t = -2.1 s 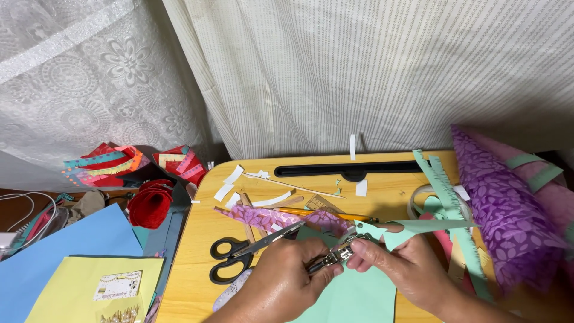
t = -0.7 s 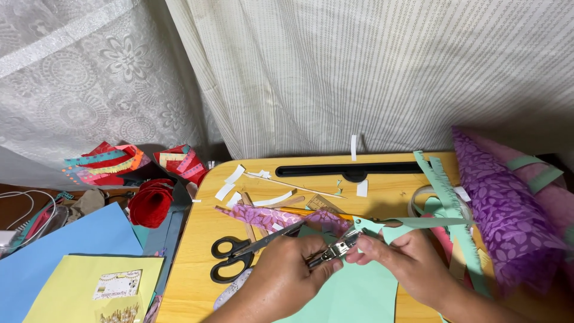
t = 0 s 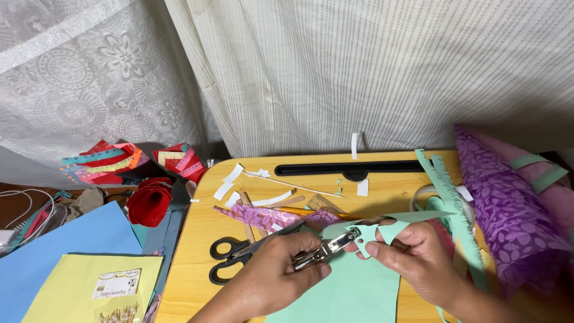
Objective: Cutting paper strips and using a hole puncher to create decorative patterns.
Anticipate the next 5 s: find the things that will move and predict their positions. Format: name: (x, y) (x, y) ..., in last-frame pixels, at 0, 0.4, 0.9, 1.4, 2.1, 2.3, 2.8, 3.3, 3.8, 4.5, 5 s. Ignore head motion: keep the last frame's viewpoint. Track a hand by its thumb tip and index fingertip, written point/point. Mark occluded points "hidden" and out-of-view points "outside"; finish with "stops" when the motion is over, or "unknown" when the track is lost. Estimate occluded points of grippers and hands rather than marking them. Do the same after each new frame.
metal hole puncher: (328, 249) (321, 245) (329, 252) (332, 251) (336, 252) (340, 258) (344, 259) (339, 254) (328, 244) (334, 250) (336, 252)
left hand: (328, 268)/(326, 266) (315, 269)/(303, 273) (323, 273)/(317, 275) (333, 270)/(317, 279) (338, 270)/(320, 278) (341, 274)/(323, 280) (347, 275)/(333, 279) (342, 268)/(330, 276) (333, 261)/(318, 271) (336, 270)/(329, 270) (339, 268)/(327, 273)
right hand: (366, 246)/(396, 267) (369, 239)/(421, 252) (364, 255)/(410, 267) (364, 256)/(376, 272) (368, 250)/(358, 270) (358, 251)/(353, 270) (361, 246)/(360, 268) (356, 241)/(357, 266) (361, 247)/(366, 259) (362, 249)/(363, 258) (362, 251)/(366, 264)

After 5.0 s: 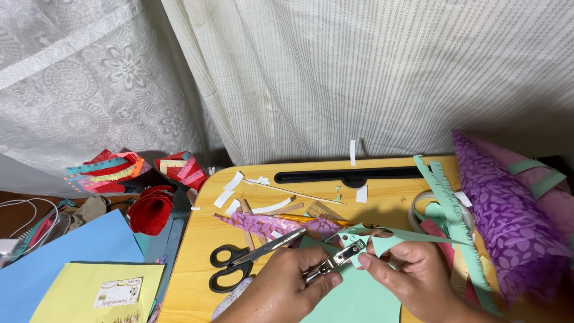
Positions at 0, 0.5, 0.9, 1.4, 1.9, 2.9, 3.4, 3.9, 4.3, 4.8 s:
metal hole puncher: (335, 260) (337, 260) (342, 265) (343, 270) (342, 268) (333, 254) (338, 259) stops
mint green paper scrap with cutouts: (381, 240) (384, 240) (384, 238) (387, 245) (387, 244) (376, 230) (380, 234) (377, 234) (376, 234) (369, 232)
left hand: (339, 277)/(327, 282) (343, 278)/(322, 285) (339, 278)/(338, 257) (331, 280)/(326, 274) (331, 281)/(323, 275) (308, 273)/(314, 262) (313, 274)/(323, 260) (314, 272)/(316, 262) (313, 273)/(315, 262) (319, 271)/(317, 261)
right hand: (363, 259)/(366, 273) (365, 259)/(398, 284) (365, 261)/(357, 248) (360, 261)/(366, 280) (357, 258)/(359, 275) (366, 250)/(376, 261) (372, 254)/(372, 261) (368, 257)/(370, 260) (368, 257)/(370, 260) (356, 269)/(370, 260)

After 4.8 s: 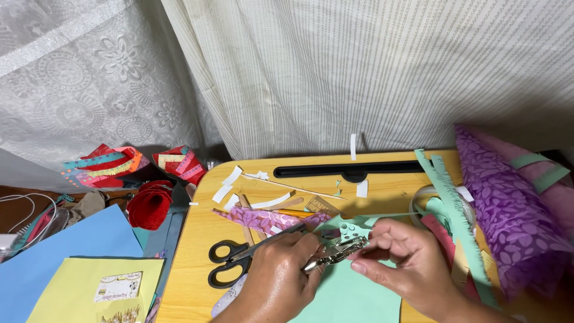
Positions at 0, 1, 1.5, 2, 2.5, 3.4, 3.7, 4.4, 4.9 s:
mint green paper scrap with cutouts: (368, 227) (384, 237) (384, 236) (373, 224) (377, 224) (379, 231) (378, 228) (375, 226) (373, 221)
left hand: (317, 266)/(315, 256) (330, 269)/(323, 269) (329, 269)/(322, 267) (323, 256)/(312, 255) (315, 262)/(314, 252) (318, 267)/(317, 257) (316, 269)/(315, 255) (326, 265)/(320, 260) (326, 262)/(315, 259)
right hand: (354, 265)/(368, 256) (356, 253)/(357, 268) (356, 253)/(365, 274) (361, 247)/(363, 250) (368, 244)/(376, 250) (370, 253)/(385, 261) (367, 256)/(386, 260) (361, 251)/(373, 261) (357, 244)/(364, 257)

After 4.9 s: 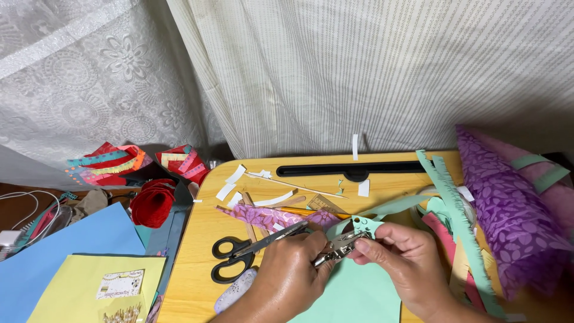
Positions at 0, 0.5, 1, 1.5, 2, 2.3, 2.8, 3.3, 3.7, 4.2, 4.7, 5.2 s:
metal hole puncher: (335, 248) (335, 245) (329, 241) (330, 240) (330, 241) (330, 243) (335, 245) (338, 251) (338, 250) (329, 242) (328, 238) (322, 228)
mint green paper scrap with cutouts: (376, 221) (376, 214) (370, 217) (379, 215) (380, 218) (380, 218) (378, 218) (382, 220) (382, 219) (375, 212) (376, 209) (375, 207)
left hand: (328, 261)/(317, 257) (332, 258)/(315, 258) (313, 254)/(310, 251) (321, 256)/(315, 245) (319, 257)/(314, 248) (319, 256)/(310, 251) (320, 262)/(316, 251) (331, 264)/(319, 262) (332, 263)/(318, 264) (322, 256)/(316, 245) (317, 255)/(310, 244) (310, 246)/(303, 240)
right hand: (360, 243)/(366, 256) (388, 225)/(375, 214) (369, 233)/(370, 234) (375, 234)/(376, 237) (377, 238)/(379, 239) (377, 239)/(380, 240) (358, 248)/(354, 246) (362, 245)/(364, 253) (360, 245)/(362, 253) (372, 232)/(373, 240) (374, 231)/(381, 234) (375, 230)/(381, 234)

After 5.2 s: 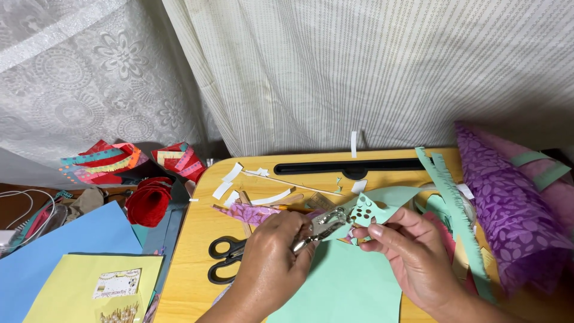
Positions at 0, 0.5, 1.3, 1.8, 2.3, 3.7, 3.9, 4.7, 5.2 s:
metal hole puncher: (321, 228) (335, 244) (332, 245) (339, 251) (335, 244) (333, 243) (335, 243) (340, 248) (342, 251)
mint green paper scrap with cutouts: (375, 206) (381, 200) (375, 207) (387, 194) (387, 202) (372, 214) (373, 215) (381, 226) (380, 229)
left hand: (309, 246)/(302, 240) (314, 264)/(314, 251) (323, 260)/(314, 252) (323, 269)/(335, 243) (319, 262)/(331, 227) (328, 261)/(320, 252) (328, 260)/(319, 254) (321, 264)/(319, 252) (319, 266)/(319, 255)
right hand: (375, 230)/(381, 234) (384, 220)/(388, 222) (376, 237)/(390, 243) (389, 214)/(388, 219) (381, 222)/(369, 209) (373, 238)/(384, 244) (374, 239)/(386, 244) (365, 251)/(354, 230) (360, 253)/(352, 238)

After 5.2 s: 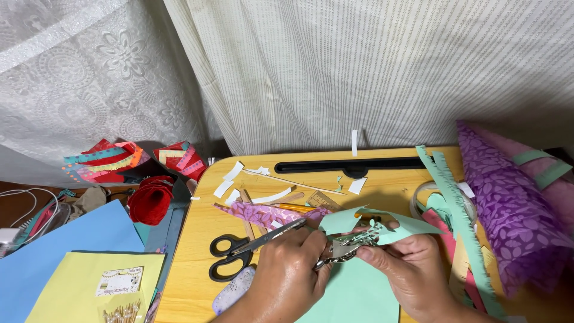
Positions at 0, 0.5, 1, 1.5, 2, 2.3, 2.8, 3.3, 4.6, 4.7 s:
metal hole puncher: (343, 249) (341, 249) (338, 241) (331, 237) (332, 238) (332, 238) (329, 237) (335, 242) (323, 229) (326, 232)
mint green paper scrap with cutouts: (381, 227) (381, 227) (380, 222) (376, 214) (375, 215) (373, 214) (371, 208) (381, 225) stops
left hand: (320, 264)/(320, 252) (330, 265)/(320, 256) (321, 258)/(317, 252) (312, 255)/(312, 241) (313, 259)/(318, 244) (313, 258)/(317, 243) (317, 256)/(317, 250) (313, 261)/(320, 253) (311, 251)/(328, 219) (310, 255)/(325, 234)
right hand: (360, 250)/(353, 236) (360, 242)/(356, 250) (356, 242)/(350, 243) (374, 233)/(371, 230) (373, 235)/(368, 230) (378, 229)/(373, 228) (380, 226)/(373, 227) (393, 219)/(379, 220) (363, 239)/(363, 220) (364, 235)/(364, 215)

